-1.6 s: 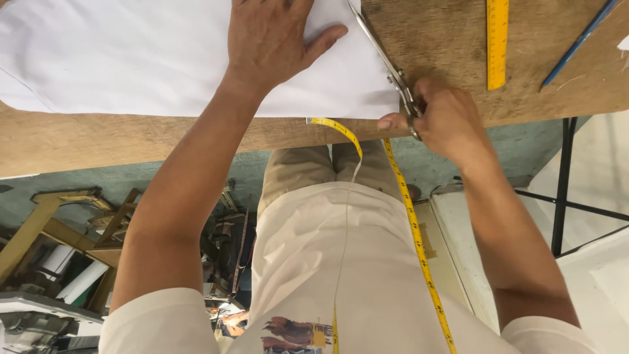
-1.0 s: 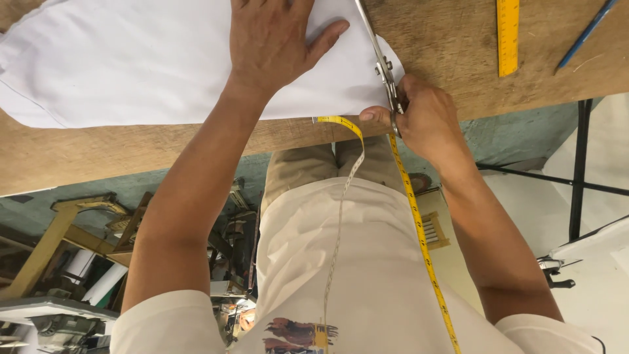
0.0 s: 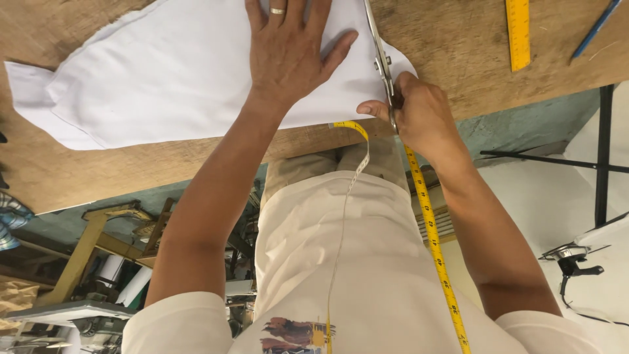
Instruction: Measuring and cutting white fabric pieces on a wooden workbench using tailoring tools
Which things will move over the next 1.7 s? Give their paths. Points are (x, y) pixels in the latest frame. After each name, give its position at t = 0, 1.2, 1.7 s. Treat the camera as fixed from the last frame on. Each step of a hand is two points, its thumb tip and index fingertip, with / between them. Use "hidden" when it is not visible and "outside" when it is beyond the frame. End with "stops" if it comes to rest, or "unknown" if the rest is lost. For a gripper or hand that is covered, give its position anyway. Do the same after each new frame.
metal tailor's scissors: (382, 64) (369, 43) (368, 22)
right hand: (359, 108)/(403, 106) (341, 90)/(387, 92) (340, 74)/(386, 76)

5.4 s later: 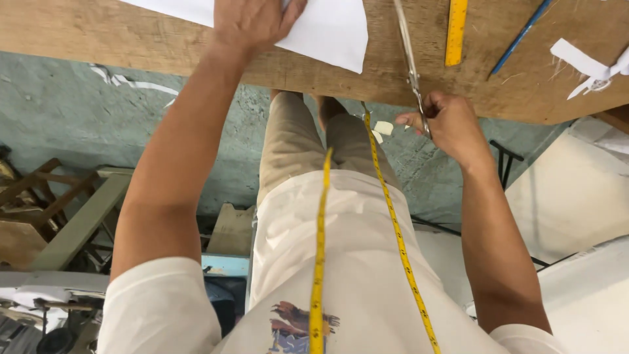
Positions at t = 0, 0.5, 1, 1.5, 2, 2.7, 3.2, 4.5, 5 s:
metal tailor's scissors: (413, 79) (452, 20) (437, 18) (437, 18) (437, 18) (437, 18) (437, 18) (434, 24) (413, 87)
tapered white fabric piece: hidden outside outside outside outside outside outside outside (196, 8)
right hand: (398, 117)/(426, 125) (438, 64)/(451, 56) (344, 50)/(362, 61) (347, 52)/(364, 47) outside outside outside (432, 69)/(447, 56) (402, 125)/(408, 123)

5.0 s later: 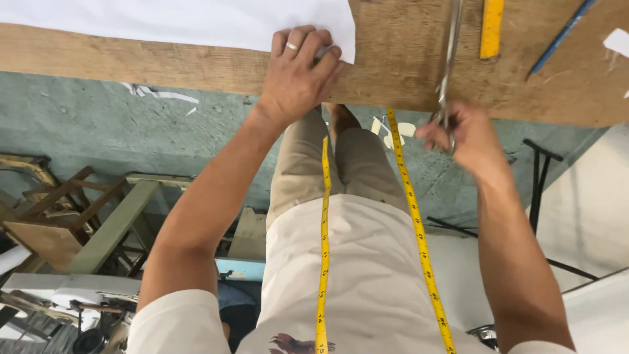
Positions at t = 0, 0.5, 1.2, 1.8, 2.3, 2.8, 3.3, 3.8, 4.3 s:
metal tailor's scissors: (443, 88) (387, 120) (381, 108) (365, 99) (369, 97) (372, 90) (373, 86) (374, 80) (374, 73)
left hand: (346, 58)/(333, 51) (295, 17)/outside (337, 47)/outside (338, 51)/(306, 10) (340, 51)/(308, 10) (340, 51)/(307, 9) (341, 51)/(310, 7) (341, 53)/(313, 1) (343, 54)/(314, 2)
right hand: (430, 128)/(437, 126) (391, 158)/(394, 159) (389, 147)/(394, 149) (343, 138)/(378, 135) (350, 140)/(384, 136) (354, 138)/(396, 134) (358, 133)/(396, 133) (362, 132)/(407, 122) (366, 125)/(412, 116)

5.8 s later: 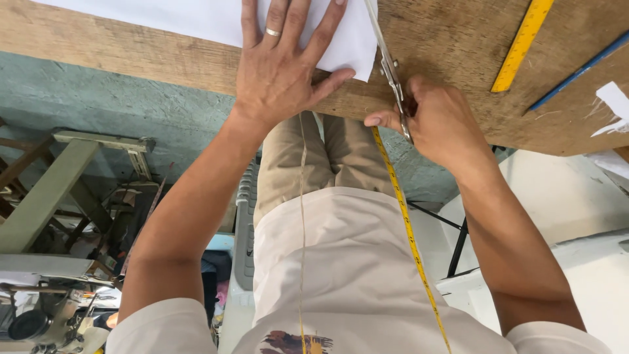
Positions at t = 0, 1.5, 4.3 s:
metal tailor's scissors: (389, 69) (385, 73) (342, 40)
left hand: (358, 67)/outside (347, 45)/(350, 5) unknown
right hand: (365, 122)/(418, 115) (361, 120)/(415, 120) (301, 83)/(353, 95)

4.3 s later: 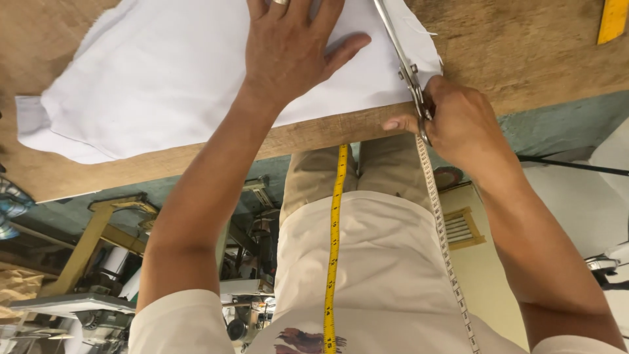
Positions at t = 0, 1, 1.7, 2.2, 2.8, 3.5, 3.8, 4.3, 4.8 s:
metal tailor's scissors: (408, 73) (389, 48) (377, 33) (371, 28) (369, 19) outside (500, 15) (552, 14) outside
right hand: (384, 123)/(433, 111) (363, 101)/(415, 95) (347, 88)/(400, 79) (340, 85)/(394, 78) (336, 76)/(393, 69) (347, 53)/(395, 58) (453, 66)/(495, 86) (496, 57)/(532, 86) (505, 75)/(533, 56)

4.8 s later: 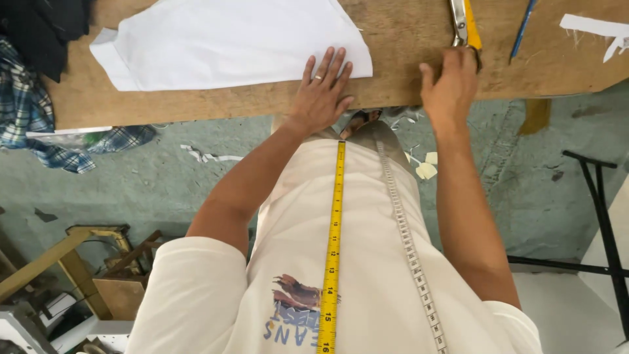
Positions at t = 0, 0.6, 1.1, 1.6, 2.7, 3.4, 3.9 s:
metal tailor's scissors: (460, 25) (467, 37) (467, 37) (467, 37) (467, 37) (467, 37) hidden
left hand: (354, 98)/(352, 62) (278, 30)/outside (288, 0)/outside (163, 60)/(152, 25) (339, 148)/(332, 129) outside outside
right hand: (423, 63)/(439, 53) (333, 75)/(348, 54) (393, 87)/(420, 83) (348, 80)/(370, 67) (452, 80)/(462, 72) outside outside

